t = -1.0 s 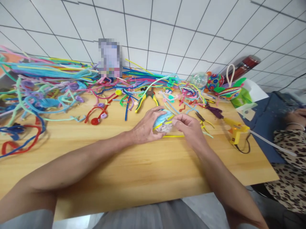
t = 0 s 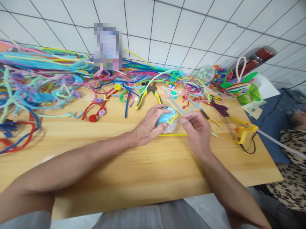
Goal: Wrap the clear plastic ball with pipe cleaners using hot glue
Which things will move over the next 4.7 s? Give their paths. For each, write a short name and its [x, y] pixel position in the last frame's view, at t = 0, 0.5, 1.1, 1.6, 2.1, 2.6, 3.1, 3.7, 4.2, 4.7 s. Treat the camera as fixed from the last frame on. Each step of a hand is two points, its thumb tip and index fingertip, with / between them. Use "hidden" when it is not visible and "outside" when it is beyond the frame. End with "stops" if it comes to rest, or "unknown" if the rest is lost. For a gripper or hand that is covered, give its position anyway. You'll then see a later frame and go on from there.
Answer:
clear plastic ball wrapped with blue and yellow pipe cleaners: [168, 120] [167, 120] [166, 121] [165, 120] [165, 121] [163, 118] [166, 118] [164, 118] [161, 112] [161, 112]
yellow hot glue gun: [244, 128] [244, 128] [244, 128] [244, 128] [244, 128] [244, 128] [244, 128] [244, 128] [244, 128] [246, 117]
left hand: [166, 125]/[171, 113] [165, 124]/[171, 112] [164, 123]/[170, 112] [164, 122]/[170, 112] [166, 131]/[171, 110] [166, 129]/[168, 107] [165, 129]/[168, 106] [167, 130]/[169, 107] [164, 120]/[158, 100] [163, 120]/[158, 100]
right hand: [182, 119]/[182, 120] [174, 127]/[170, 121] [172, 127]/[168, 121] [170, 128]/[167, 121] [174, 125]/[173, 124] [210, 130]/[214, 139] [191, 133]/[191, 134] [175, 122]/[171, 123] [220, 137]/[222, 140] unknown

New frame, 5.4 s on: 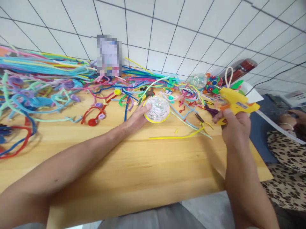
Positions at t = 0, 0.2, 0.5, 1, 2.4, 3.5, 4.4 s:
clear plastic ball wrapped with blue and yellow pipe cleaners: [157, 109] [153, 106] [150, 106] [158, 108] [163, 120] stops
yellow hot glue gun: [238, 103] [223, 105] [217, 108] [212, 111] hidden [200, 120] [200, 121]
left hand: [151, 104]/[158, 100] [141, 94]/[159, 103] [142, 97]/[159, 106] [147, 99]/[158, 101] [165, 134]/[166, 109] [166, 135]/[165, 110] [164, 131]/[162, 111]
right hand: [222, 110]/[222, 110] [211, 112]/[208, 117] [207, 116]/[205, 121] [202, 118]/[201, 123] unknown

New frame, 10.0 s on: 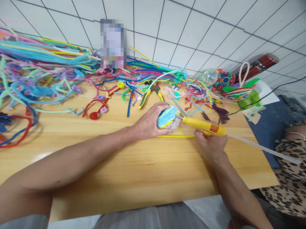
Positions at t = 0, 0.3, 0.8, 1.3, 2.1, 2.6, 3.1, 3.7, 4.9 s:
yellow hot glue gun: [205, 126] [204, 128] [203, 129] [204, 128] [202, 129] [261, 122] [255, 127] [246, 134] [246, 134]
right hand: [198, 129]/[198, 125] [197, 130]/[197, 125] [196, 130]/[196, 129] [197, 130]/[197, 127] [195, 131]/[195, 126] [246, 124]/[244, 130] unknown

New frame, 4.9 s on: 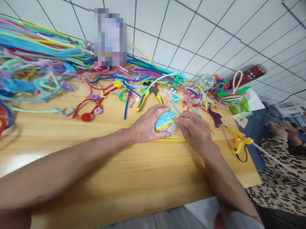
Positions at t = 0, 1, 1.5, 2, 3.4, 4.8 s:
left hand: [169, 136]/[172, 111] [170, 136]/[172, 111] [169, 134]/[171, 111] [170, 134]/[171, 111] [167, 126]/[170, 113] [166, 126]/[169, 113]
right hand: [179, 121]/[173, 122] [175, 127]/[169, 123] [174, 127]/[168, 122] [178, 127]/[177, 118] [169, 137]/[172, 122] [168, 138]/[171, 124]

